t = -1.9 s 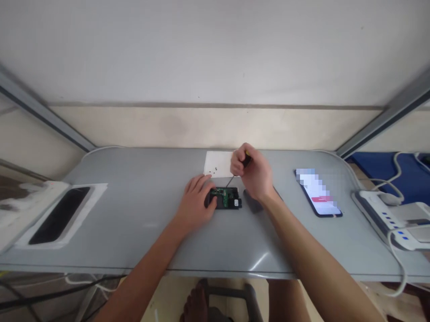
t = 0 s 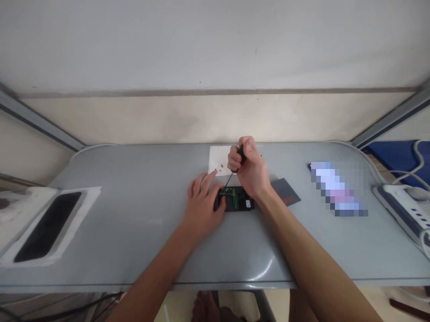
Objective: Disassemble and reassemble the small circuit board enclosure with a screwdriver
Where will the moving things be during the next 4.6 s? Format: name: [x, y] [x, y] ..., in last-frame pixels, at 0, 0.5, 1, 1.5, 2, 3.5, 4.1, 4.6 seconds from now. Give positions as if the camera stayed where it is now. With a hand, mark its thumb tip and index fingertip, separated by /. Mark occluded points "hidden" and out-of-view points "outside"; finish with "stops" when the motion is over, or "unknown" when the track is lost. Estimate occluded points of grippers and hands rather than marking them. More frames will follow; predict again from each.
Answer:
right hand: [246, 135]/[244, 149] [239, 139]/[241, 148] [245, 137]/[243, 148] [244, 139]/[245, 149] [237, 143]/[242, 150] [242, 142]/[236, 153] [248, 138]/[238, 146] [244, 142]/[238, 150]

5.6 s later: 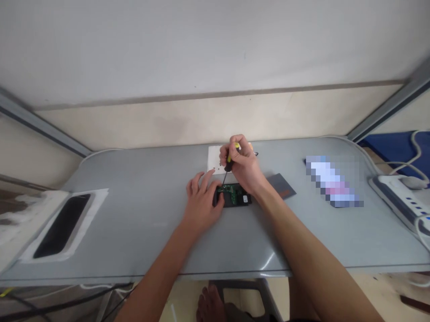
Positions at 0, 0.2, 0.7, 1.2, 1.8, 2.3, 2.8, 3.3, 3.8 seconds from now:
right hand: [229, 143]/[232, 147] [238, 136]/[226, 145] [242, 134]/[229, 146] stops

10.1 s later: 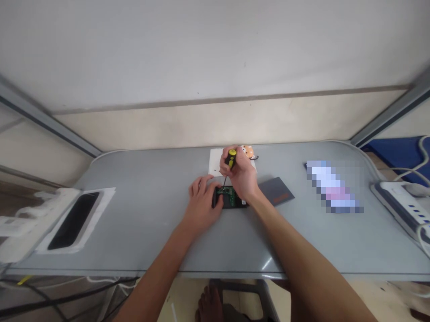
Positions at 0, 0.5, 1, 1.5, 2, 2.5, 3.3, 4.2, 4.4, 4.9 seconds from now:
black and yellow screwdriver: [229, 164] [228, 165] [227, 165] [229, 165] [229, 164] [228, 164] [229, 164] [237, 162] [248, 155] [271, 146]
tiny screw: hidden hidden hidden hidden hidden hidden hidden [223, 186] [225, 181] [235, 166]
left hand: [218, 196]/[220, 188] [219, 196]/[220, 188] [219, 196]/[220, 188] [219, 196]/[221, 189] [224, 198]/[221, 186] [215, 190]/[219, 186] [215, 190]/[220, 188] [221, 188]/[223, 186] [223, 180]/[224, 183] [234, 166]/[233, 169]
right hand: [239, 144]/[227, 159] [240, 145]/[227, 159] [240, 144]/[227, 160] [239, 144]/[228, 159] [242, 143]/[230, 157] [237, 147]/[229, 160] [239, 146]/[229, 159] [253, 138]/[239, 152] [264, 132]/[252, 146] [296, 128]/[278, 137]

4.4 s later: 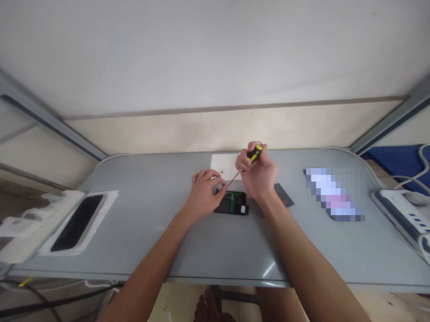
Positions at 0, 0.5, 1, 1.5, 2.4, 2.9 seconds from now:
black and yellow screwdriver: [249, 161] [272, 152] [276, 149] [286, 204] [271, 198] [258, 173]
green circuit board: [233, 202] [233, 202] [238, 203] [241, 195] [240, 221] [240, 221]
dark enclosure shell: [230, 204] [230, 204] [232, 203] [237, 195] [226, 194] [225, 192]
dark grey enclosure cover: [279, 198] [279, 198] [279, 198] [272, 200] [258, 192] [255, 191]
tiny screw: [226, 186] [236, 171] stops
left hand: [224, 185]/[225, 188] [235, 171]/[234, 174] [244, 217]/[246, 190] [250, 214]/[249, 192] [225, 201]/[227, 198] [217, 196]/[226, 195]
right hand: [265, 139]/[253, 152] [295, 136]/[278, 144] [295, 132]/[276, 139] [280, 206]/[277, 200] [261, 200]/[264, 197] [251, 174]/[253, 175]

